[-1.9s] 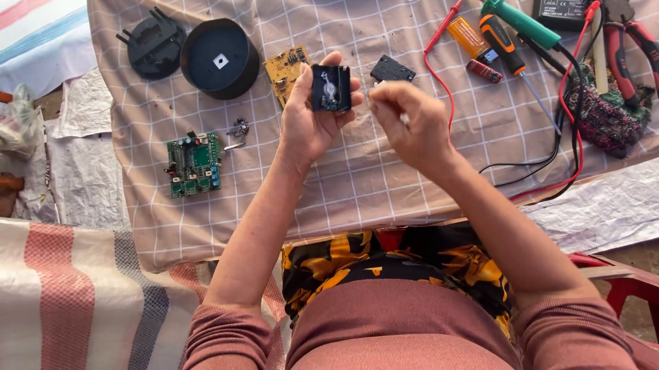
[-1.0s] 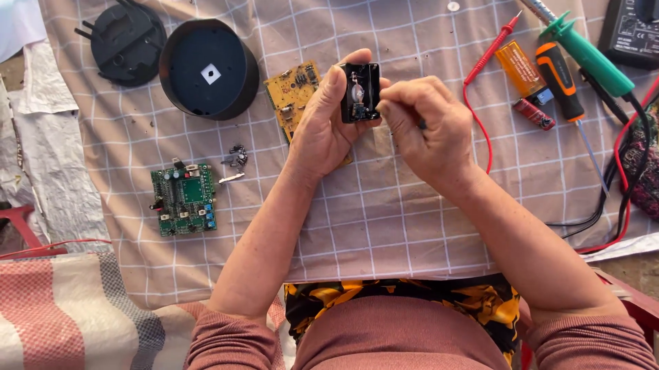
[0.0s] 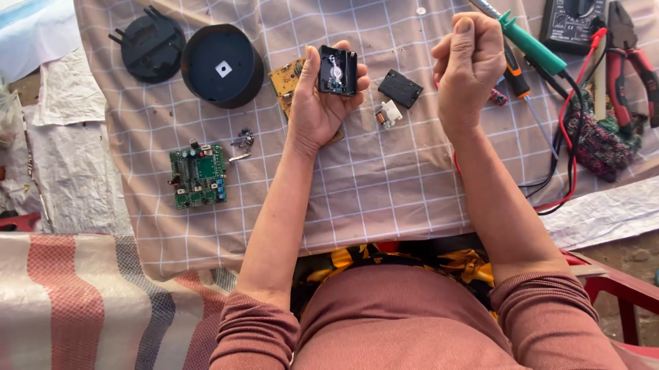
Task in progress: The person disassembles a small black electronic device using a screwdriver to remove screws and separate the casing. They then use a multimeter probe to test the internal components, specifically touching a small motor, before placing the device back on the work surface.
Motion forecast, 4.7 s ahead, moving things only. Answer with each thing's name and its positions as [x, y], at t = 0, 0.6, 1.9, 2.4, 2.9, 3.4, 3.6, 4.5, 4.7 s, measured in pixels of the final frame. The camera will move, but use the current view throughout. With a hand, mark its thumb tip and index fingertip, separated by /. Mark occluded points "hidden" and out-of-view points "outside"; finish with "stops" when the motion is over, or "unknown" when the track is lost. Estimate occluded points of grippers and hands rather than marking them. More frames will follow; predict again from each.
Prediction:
small open black device casing: [338, 71] [343, 70] [370, 103] stops
flat black rectangular cover: [399, 88] [399, 88] [394, 79] [410, 72] [401, 107] [395, 113] [415, 98] [406, 75] [406, 75]
small white component with copper coil: [388, 114] [384, 113] hidden hidden [452, 94] stops
left hand: [310, 50]/[347, 45] [313, 51]/[346, 43] [359, 98]/[353, 69] [330, 135]/[316, 116] [320, 123]/[313, 104] [346, 114]/[365, 100] [345, 127]/[351, 114] [359, 139]/[360, 130] [336, 140]/[336, 131]
right hand: [463, 22]/[453, 30] [375, 123]/[388, 98] [396, 101]/[403, 72] [404, 92]/[414, 64] [420, 103]/[398, 103] [422, 100]/[394, 110] [433, 95]/[419, 90] [390, 124]/[392, 118] [390, 126]/[392, 121]

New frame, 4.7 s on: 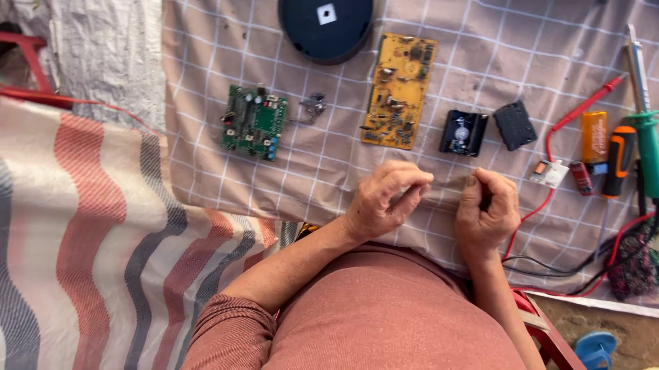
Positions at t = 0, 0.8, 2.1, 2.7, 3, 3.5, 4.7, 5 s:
green circuit board: [253, 121] [248, 117] [242, 106] stops
round black cylindrical housing: [325, 16] [325, 16] [325, 16] outside stops
left hand: [421, 183]/[427, 177] [276, 131]/[226, 107] [333, 73]/[323, 47] [336, 54]/[331, 40] [403, 121]/[383, 88] [431, 134]/[424, 90] [460, 162]/[471, 113] [458, 162]/[473, 113]
right hand: [471, 176]/[477, 172] [472, 176]/[475, 173] [475, 175]/[479, 173] [476, 175]/[480, 171] [477, 175]/[481, 172] [479, 175]/[483, 171] [468, 158]/[477, 150] [471, 158]/[475, 152]

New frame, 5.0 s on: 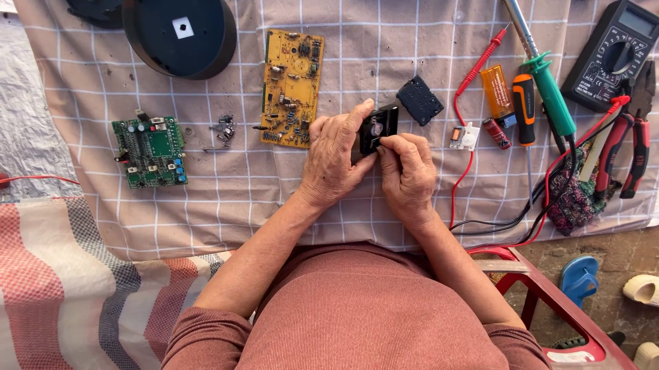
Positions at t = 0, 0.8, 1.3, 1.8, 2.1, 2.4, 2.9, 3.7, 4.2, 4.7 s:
left hand: [377, 151]/[368, 103] [383, 157]/[375, 110] stops

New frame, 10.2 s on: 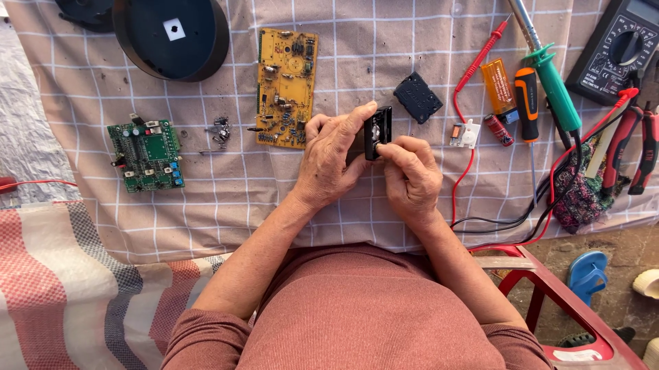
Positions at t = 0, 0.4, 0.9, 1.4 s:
right hand: [389, 152]/[382, 148] [393, 150]/[393, 141] [395, 148]/[395, 143] [409, 119]/[427, 99]

